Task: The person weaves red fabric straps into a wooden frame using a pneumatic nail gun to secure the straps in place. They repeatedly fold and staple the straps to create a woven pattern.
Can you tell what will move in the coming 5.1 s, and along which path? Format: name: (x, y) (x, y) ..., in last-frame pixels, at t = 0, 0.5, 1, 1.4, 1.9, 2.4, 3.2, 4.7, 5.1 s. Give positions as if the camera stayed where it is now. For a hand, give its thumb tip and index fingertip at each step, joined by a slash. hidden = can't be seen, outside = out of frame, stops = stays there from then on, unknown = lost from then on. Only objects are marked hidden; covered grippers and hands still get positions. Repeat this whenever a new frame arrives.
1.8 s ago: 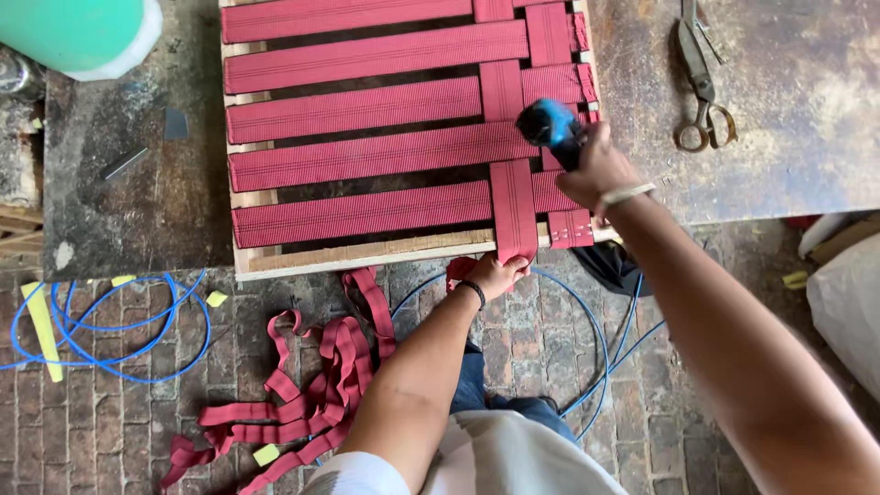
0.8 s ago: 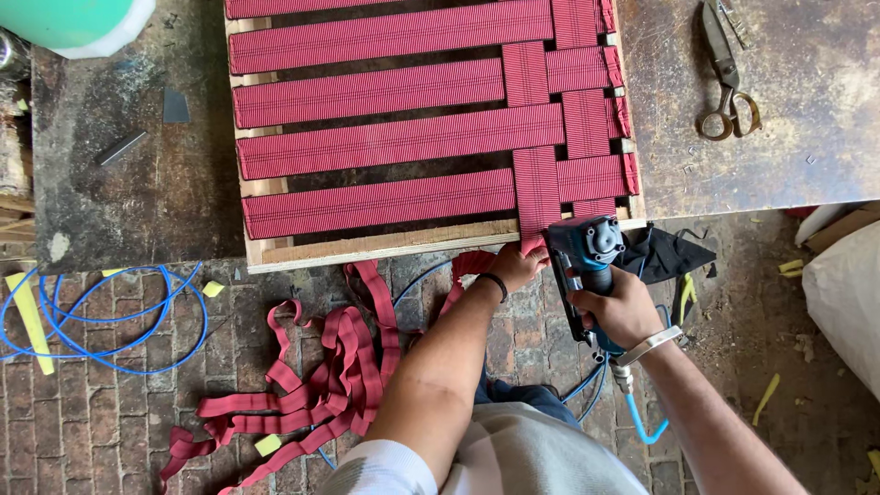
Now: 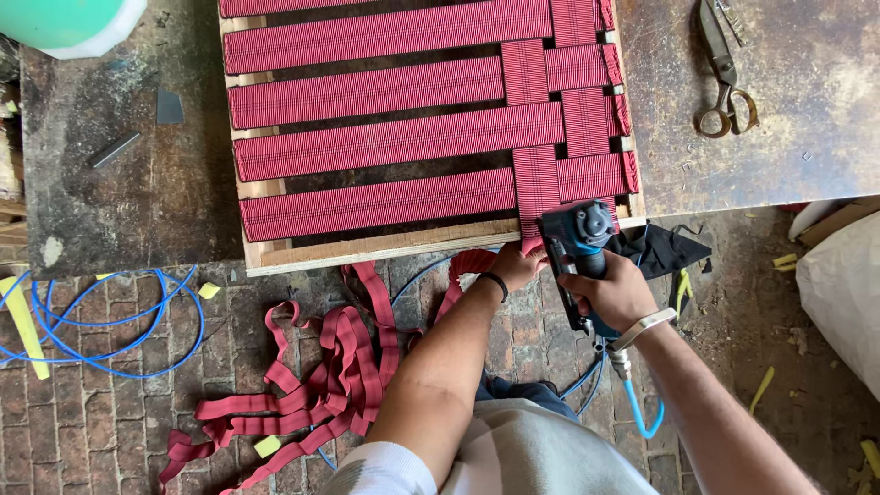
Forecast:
blue pneumatic staple gun: (583, 254) (613, 247) (582, 111) (595, 132) stops
large metal scissors: (723, 71) (723, 71) (723, 71) (681, 97) (710, 117) (637, 266) (582, 280) (578, 4) (578, 4)
long red webbing strap: (535, 209) (533, 217) (519, 235) (497, 256) (513, 254) (512, 270) (517, 282) (456, 192) (488, 220)
left hand: (547, 251)/(552, 248) (546, 251)/(547, 265) (533, 258)/(534, 259) (508, 280)/(500, 280) (524, 268)/(508, 267) (514, 279)/(502, 273) (520, 280)/(511, 278) (436, 140)/(441, 136) (453, 152)/(452, 143)
right hand: (563, 279)/(573, 276) (593, 270)/(602, 267) (583, 149)/(568, 112) (655, 147)/(668, 119) (687, 148)/(696, 158) (669, 278)/(671, 281) (605, 290)/(623, 280) (473, 193)/(470, 200) (502, 222)/(500, 217)

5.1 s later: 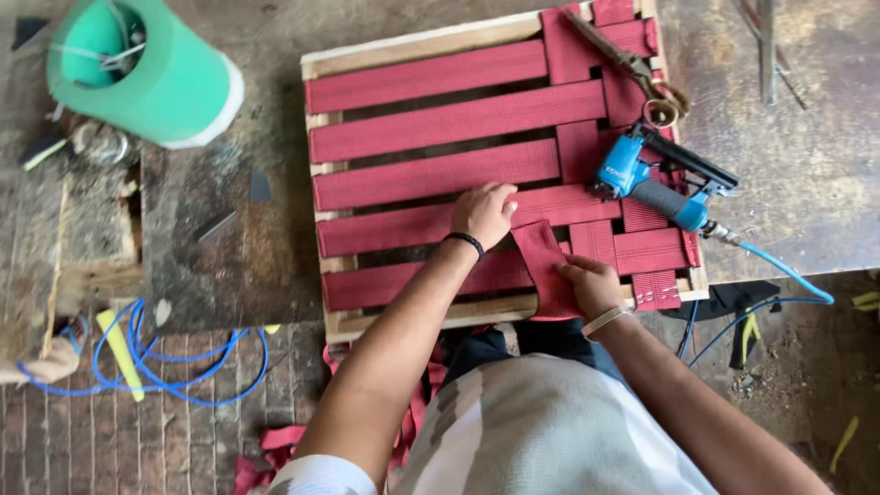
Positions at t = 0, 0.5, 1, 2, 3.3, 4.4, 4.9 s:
long red webbing strap: (545, 261) (540, 275) (540, 278) (530, 299) (541, 304) (529, 321) (529, 125)
left hand: (513, 200)/(512, 191) (531, 191)/(511, 207) (533, 198)/(513, 212) (533, 197)/(530, 186) (531, 260)/(522, 257) (499, 170)/(513, 170) (514, 89)/(507, 93)
right hand: (559, 265)/(557, 258) (558, 275)/(549, 276) (551, 259)/(544, 258) (553, 296)/(550, 302) (553, 293)/(569, 293) (493, 214)/(521, 201) (525, 187)/(531, 146)

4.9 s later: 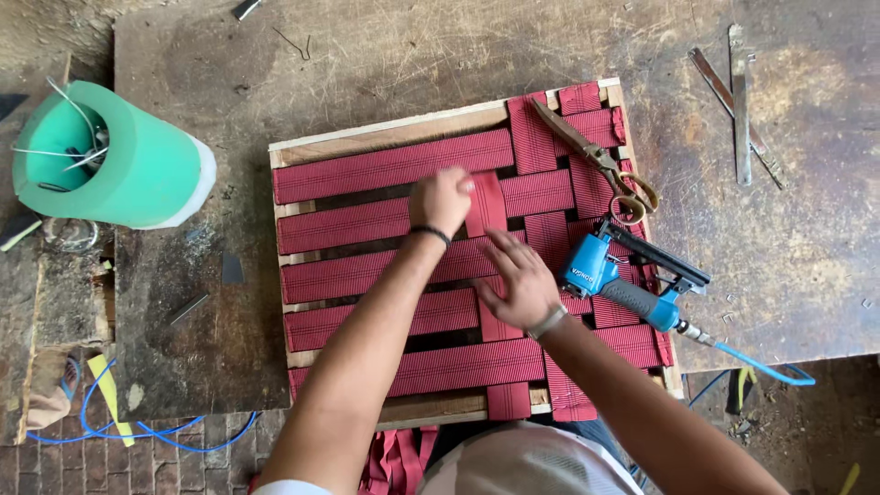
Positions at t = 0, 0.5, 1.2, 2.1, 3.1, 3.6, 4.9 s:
blue pneumatic staple gun: (624, 276) (624, 276) (624, 276) (624, 276) (624, 276) (624, 276) (501, 104)
long red webbing strap: (487, 213) (502, 301) (500, 316) (465, 96) (474, 109) (475, 110) (462, 115)
left hand: (469, 180)/(463, 183) (466, 136)/(461, 148) (449, 170)/(466, 165) (455, 82)/(452, 78) (469, 116)/(470, 111) (474, 115)/(473, 104) (478, 121)/(446, 85)
right hand: (481, 285)/(485, 245) (456, 220)/(478, 183) (455, 211)/(481, 187) (487, 105)/(490, 85) (483, 115)/(498, 86) (605, 325)/(644, 253) (487, 126)/(492, 129)

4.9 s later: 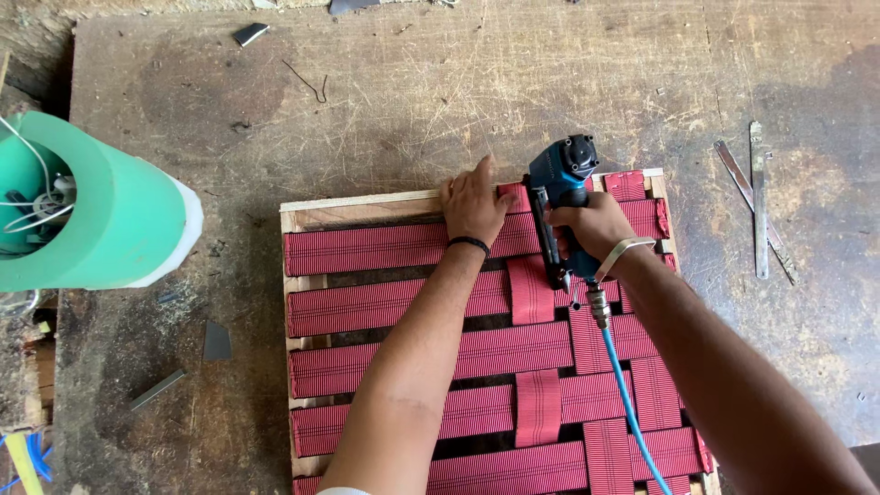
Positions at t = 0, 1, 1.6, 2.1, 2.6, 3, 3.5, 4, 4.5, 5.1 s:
blue pneumatic staple gun: (565, 199) (555, 207) (563, 206) (627, 278) (639, 348) stops
long red webbing strap: (513, 198) (533, 285) (533, 285) (533, 285) (533, 285) (520, 463) outside outside outside (531, 432)
left hand: (519, 199)/(488, 156) (485, 212)/(476, 151) (477, 207)/(479, 160) (478, 203)/(483, 159) (497, 417)/(501, 424) (509, 446)/(493, 434) (532, 476)/(535, 478) (538, 429)/(571, 450) (545, 421)/(551, 435) (538, 403)/(553, 422)
right hand: (549, 219)/(552, 221) (543, 229)/(551, 236) (546, 225)/(554, 227) (616, 309)/(631, 264) (634, 398)/(641, 375) outside/(553, 471) (553, 488)/(550, 492) outside outside (560, 463)/(584, 398)

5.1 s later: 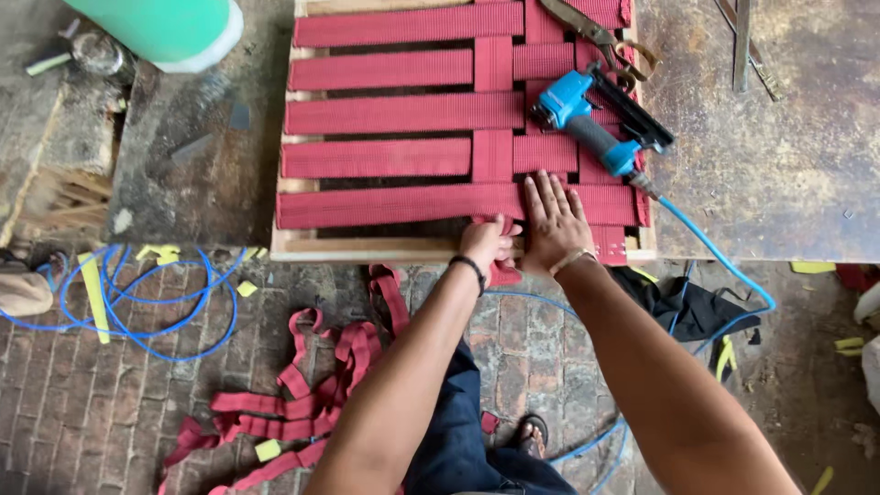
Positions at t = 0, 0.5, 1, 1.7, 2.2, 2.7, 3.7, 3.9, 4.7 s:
blue pneumatic staple gun: (595, 120) (595, 120) (595, 120) (589, 129) (563, 306) (532, 296) (552, 278) (576, 236) (554, 195)
large metal scissors: (600, 37) (600, 37) (600, 37) (600, 37) (600, 37) (600, 37) (600, 37) (600, 37) (572, 78)
long red webbing strap: (500, 254) (492, 296) (492, 285) (516, 273) (521, 269) (524, 264) (526, 271) (510, 276) (479, 304)
left hand: (502, 212)/(516, 231) (503, 342)/(513, 366) (495, 334)/(502, 353) (507, 281)/(507, 281) (509, 278)/(507, 274) (511, 278)/(511, 281) (519, 286)/(524, 290) (506, 291)/(511, 295) (477, 316)/(474, 316)
right hand: (511, 248)/(532, 177) (516, 262)/(523, 177) (518, 259)/(530, 187) (582, 175)/(620, 117) (551, 336)/(563, 342) (529, 329)/(543, 331) (545, 311)/(561, 312) (572, 277)/(592, 243) (600, 132)/(606, 119)

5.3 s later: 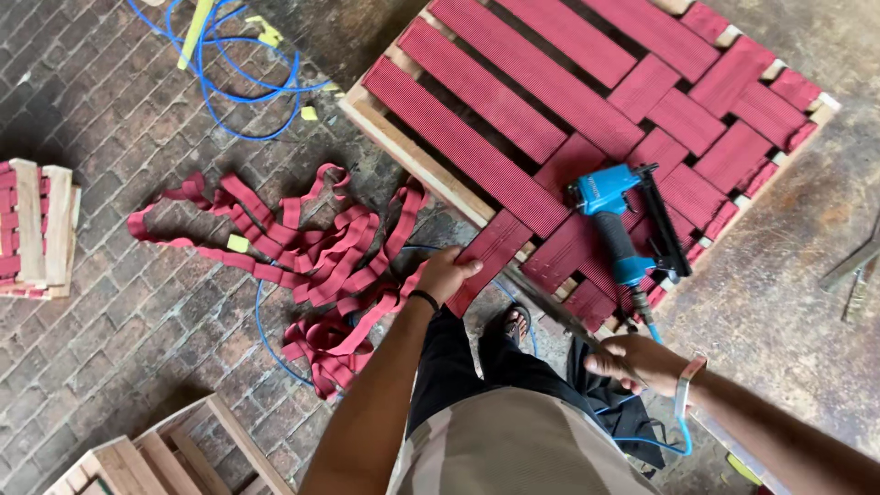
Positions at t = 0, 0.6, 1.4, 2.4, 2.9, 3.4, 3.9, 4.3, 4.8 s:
large metal scissors: (567, 320) (545, 296) (543, 285) (717, 111) (744, 141) stops
long red webbing strap: (481, 261) (481, 275) (480, 271) (461, 84) (513, 112) (518, 128) (517, 152) (502, 193) (509, 190)
left hand: (478, 262)/(470, 263) (483, 270)/(478, 271) (484, 266)/(479, 268) outside/(478, 4) (554, 43)/(558, 49) (564, 80)/(566, 88) (544, 120)/(550, 126) (539, 110)/(541, 105) (536, 147)/(564, 115)
right hand: (586, 360)/(591, 363) (555, 322)/(572, 337) (552, 321)/(561, 326) (692, 147)/(709, 152) (459, 172)/(456, 176) (455, 228)/(474, 214) (517, 167)/(537, 165) (514, 189)/(534, 182) (531, 181)/(533, 184)

